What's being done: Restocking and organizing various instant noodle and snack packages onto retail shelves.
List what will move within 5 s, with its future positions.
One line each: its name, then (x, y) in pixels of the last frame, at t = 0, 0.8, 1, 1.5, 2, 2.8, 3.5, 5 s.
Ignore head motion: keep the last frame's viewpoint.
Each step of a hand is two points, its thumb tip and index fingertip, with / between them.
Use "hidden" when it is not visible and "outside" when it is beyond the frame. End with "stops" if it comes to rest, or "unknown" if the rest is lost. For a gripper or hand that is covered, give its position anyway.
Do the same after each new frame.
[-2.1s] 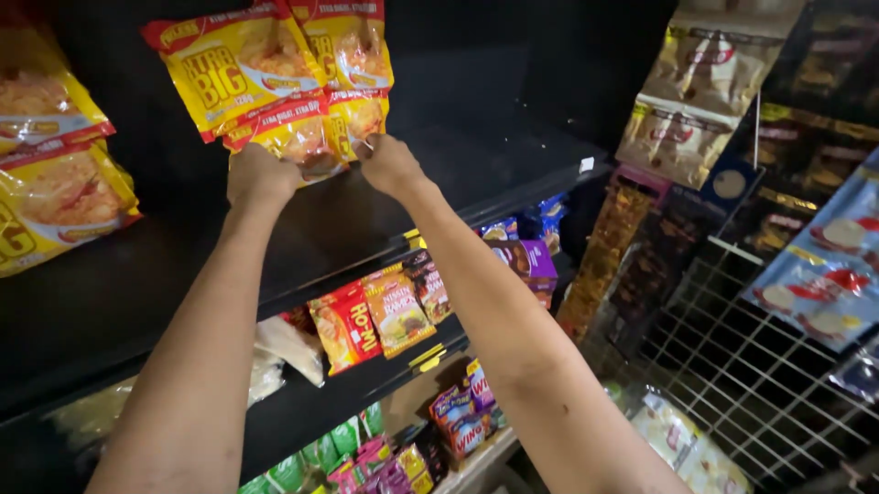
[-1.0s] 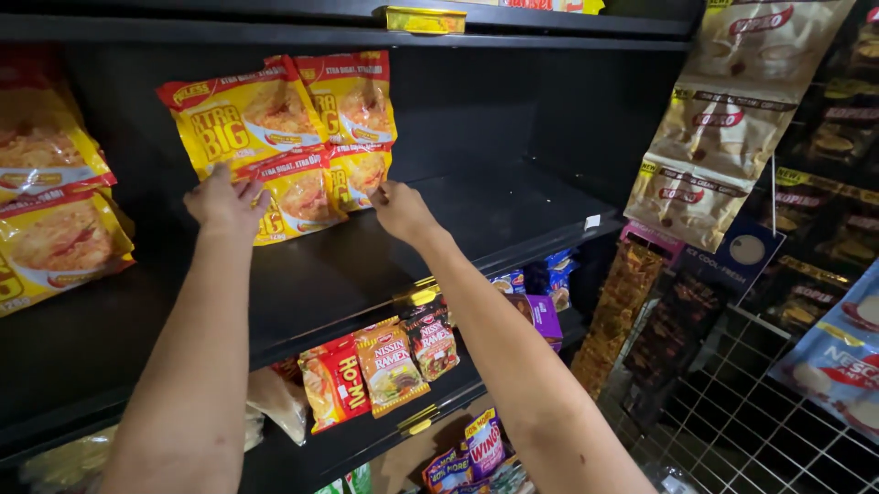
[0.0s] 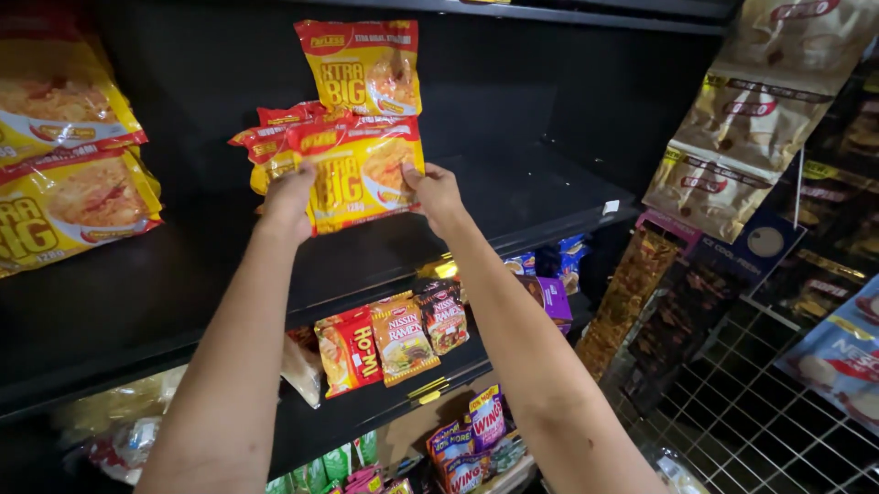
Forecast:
yellow Xtra Big noodle packet: (358, 172) (386, 206) (397, 213) (416, 235) (475, 288) outside outside outside
left hand: (311, 163)/(316, 162) (329, 179)/(337, 179) (337, 173)/(351, 181) (356, 184)/(368, 194) (426, 223)/(438, 239) (578, 409)/(571, 421) outside outside
right hand: (406, 162)/(403, 173) (428, 167)/(422, 184) (435, 160)/(426, 180) (464, 175)/(456, 193) (554, 239)/(541, 254) (599, 466)/(596, 451) outside outside

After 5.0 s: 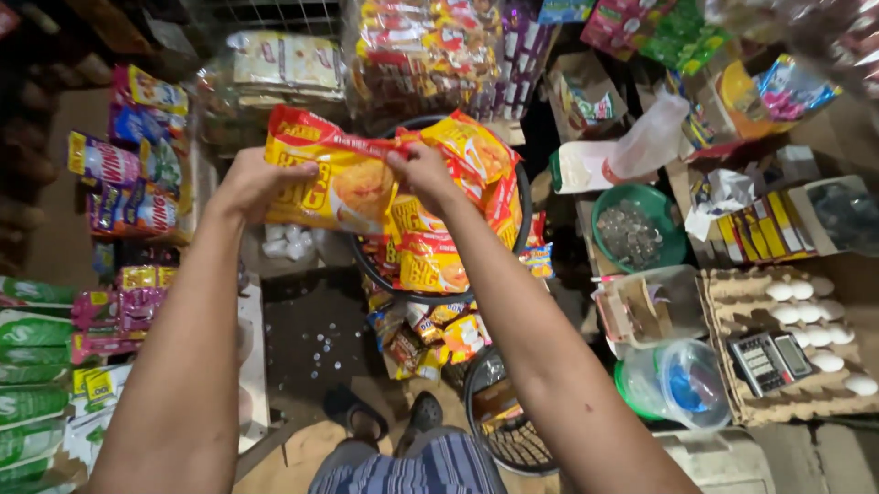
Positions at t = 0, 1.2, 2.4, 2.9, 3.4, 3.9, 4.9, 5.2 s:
yellow Xtra Big noodle packet: (331, 176) (490, 185) (437, 194) (437, 194) (437, 194) hidden hidden hidden
left hand: (316, 170)/(318, 158) (479, 191)/(472, 175) (401, 173)/(366, 140) (153, 129)/(105, 108) outside outside outside outside
right hand: (387, 152)/(384, 157) (506, 184)/(527, 165) (451, 160)/(467, 133) (214, 103)/(226, 79) outside outside outside outside

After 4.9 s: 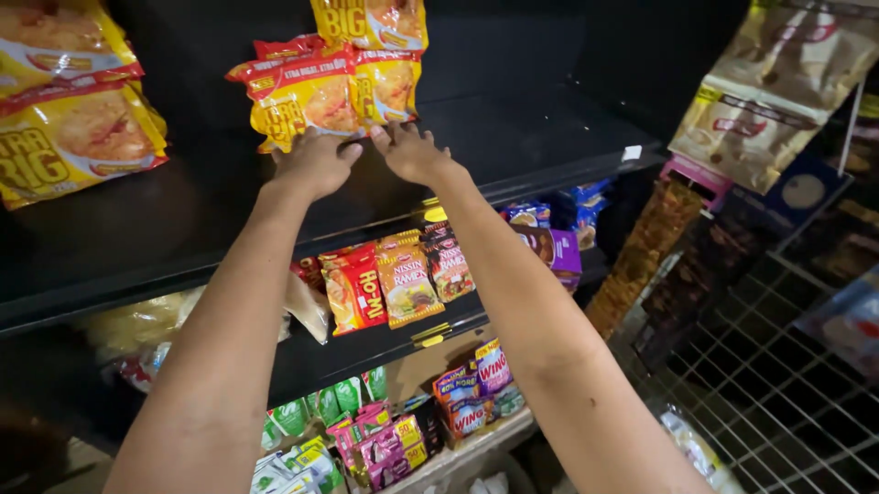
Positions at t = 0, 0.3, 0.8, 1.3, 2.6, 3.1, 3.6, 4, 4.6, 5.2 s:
yellow Xtra Big noodle packet: (305, 100) (316, 99) (318, 102) (340, 114) (451, 199) (506, 203) (526, 274) (530, 374) outside outside
left hand: (359, 151)/(349, 132) (326, 142)/(283, 123) (305, 131)/(265, 125) (312, 111)/(306, 118) (425, 130)/(424, 132) (476, 154)/(456, 163) (514, 249)/(507, 215) (525, 349)/(524, 336) (607, 447)/(608, 446) outside
right hand: (372, 129)/(390, 118) (362, 132)/(376, 118) (359, 120)/(381, 118) (378, 111)/(390, 119) (447, 103)/(434, 123) (516, 108)/(517, 131) (547, 191)/(547, 207) (579, 274)/(582, 294) outside outside

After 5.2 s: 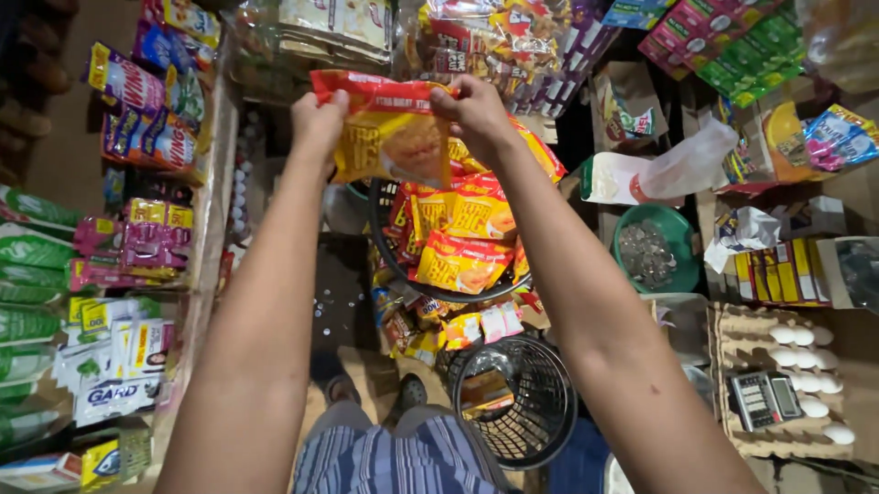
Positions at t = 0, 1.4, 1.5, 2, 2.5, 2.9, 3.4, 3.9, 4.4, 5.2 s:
yellow Xtra Big noodle packet: (389, 130) (433, 147) (432, 146) (435, 155) (437, 154) (437, 160) (442, 162) (446, 154) (450, 147) (453, 161)
round black basket of noodle packets: (460, 213) (460, 213) (460, 213) (460, 213) (460, 213) (487, 204) (488, 203) (492, 194) (496, 184) (497, 187)
left hand: (344, 93)/(344, 96) (438, 174)/(397, 155) (436, 174)/(402, 150) (421, 167)/(402, 149) (409, 176)/(398, 161) (410, 179)/(392, 163) (415, 182)/(394, 162) (422, 175)/(401, 158) (427, 159)/(405, 139) (430, 184)/(426, 143)
right hand: (433, 88)/(443, 97) (434, 172)/(444, 147) (436, 177)/(440, 146) (448, 173)/(450, 155) (451, 169)/(451, 152) (437, 168)/(449, 140) (441, 189)/(456, 160) (433, 199)/(448, 166) (429, 213)/(437, 183) (427, 222)/(433, 184)

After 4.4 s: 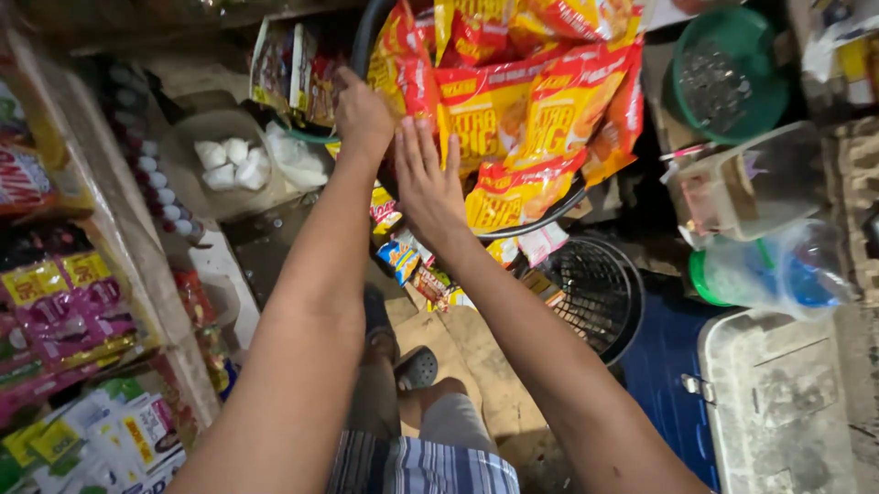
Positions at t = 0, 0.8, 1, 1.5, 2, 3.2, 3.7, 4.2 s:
yellow Xtra Big noodle packet: (402, 69) (415, 93) stops
round black basket of noodle packets: (488, 96) (492, 103) (492, 103) (496, 106) (480, 113) (481, 121) (480, 111) (484, 108)
left hand: (380, 91)/(340, 71) (395, 128)/(368, 69) (390, 138)/(380, 98) (403, 189)/(407, 150) (395, 181)/(404, 137) (389, 167)/(387, 146) (387, 167)/(358, 110) (375, 144)/(352, 120)
right hand: (407, 177)/(404, 129) (409, 185)/(400, 130) (411, 186)/(396, 132) (406, 181)/(384, 133) (410, 222)/(379, 144) (535, 217)/(524, 211) (535, 204)/(525, 206) (535, 208)/(522, 208)

